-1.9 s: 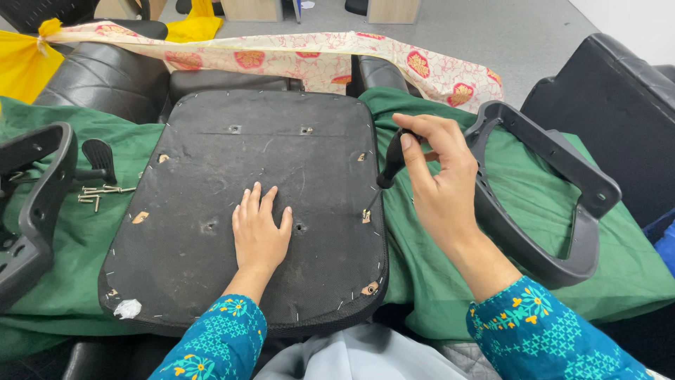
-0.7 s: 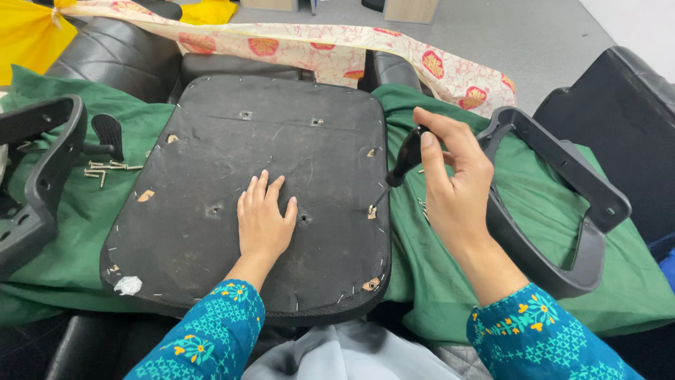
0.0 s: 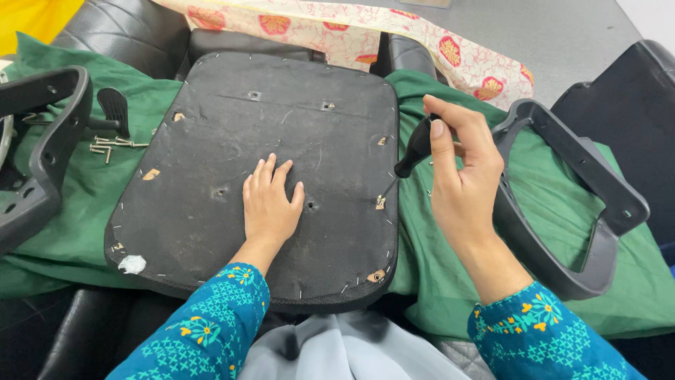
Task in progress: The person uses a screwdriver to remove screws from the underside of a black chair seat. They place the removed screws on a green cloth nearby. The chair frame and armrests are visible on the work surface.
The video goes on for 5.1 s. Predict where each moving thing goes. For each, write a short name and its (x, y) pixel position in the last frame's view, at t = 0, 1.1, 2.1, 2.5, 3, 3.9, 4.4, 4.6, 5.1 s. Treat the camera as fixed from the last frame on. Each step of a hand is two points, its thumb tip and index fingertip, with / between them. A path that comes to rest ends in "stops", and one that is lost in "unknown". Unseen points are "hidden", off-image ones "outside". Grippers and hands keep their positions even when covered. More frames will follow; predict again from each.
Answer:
left hand: (299, 186)/(286, 162) (298, 188)/(285, 164) (298, 189)/(286, 165) (298, 189)/(285, 165) (298, 189)/(285, 166) (297, 192)/(286, 168) (300, 190)/(289, 167) (301, 192)/(289, 168) (372, 219)/(364, 190)
right hand: (437, 124)/(429, 105) (445, 123)/(438, 99) (426, 120)/(428, 101) (428, 121)/(427, 101) (437, 126)/(432, 100) (428, 124)/(424, 103) (431, 131)/(423, 104) (426, 128)/(421, 104) (417, 132)/(422, 113)

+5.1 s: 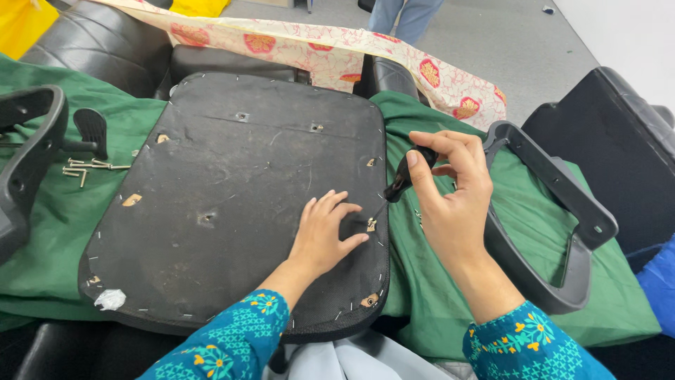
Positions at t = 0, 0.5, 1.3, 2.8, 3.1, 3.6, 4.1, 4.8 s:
left hand: (361, 236)/(353, 208) (399, 227)/(391, 213) (382, 225)/(368, 218) (375, 227)/(368, 219) (375, 229)/(369, 219) (319, 201)/(303, 174) (309, 197)/(296, 174) (306, 197)/(295, 174)
right hand: (410, 157)/(415, 139) (434, 149)/(425, 132) (426, 147)/(426, 135) (428, 144)/(424, 126) (429, 147)/(422, 129) (412, 149)/(411, 130) (421, 145)/(416, 127) (415, 148)/(413, 131)

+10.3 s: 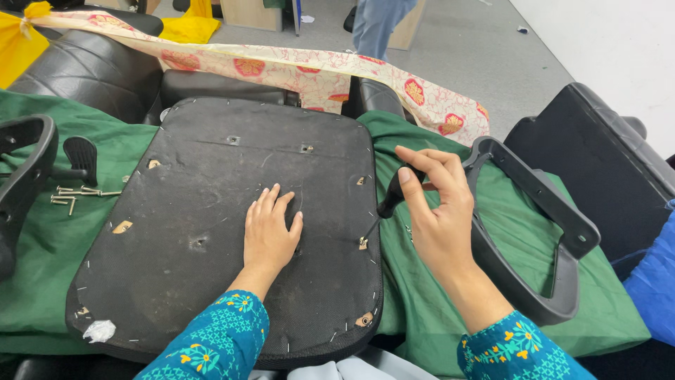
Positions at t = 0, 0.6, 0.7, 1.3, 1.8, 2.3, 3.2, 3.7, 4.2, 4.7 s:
right hand: (406, 172)/(400, 152) (402, 171)/(405, 161) (400, 169)/(402, 162) (422, 178)/(400, 150) (402, 174)/(394, 159) (402, 171)/(393, 153) (400, 173)/(393, 158) (407, 169)/(398, 152) (414, 172)/(402, 148) (402, 170)/(401, 155)

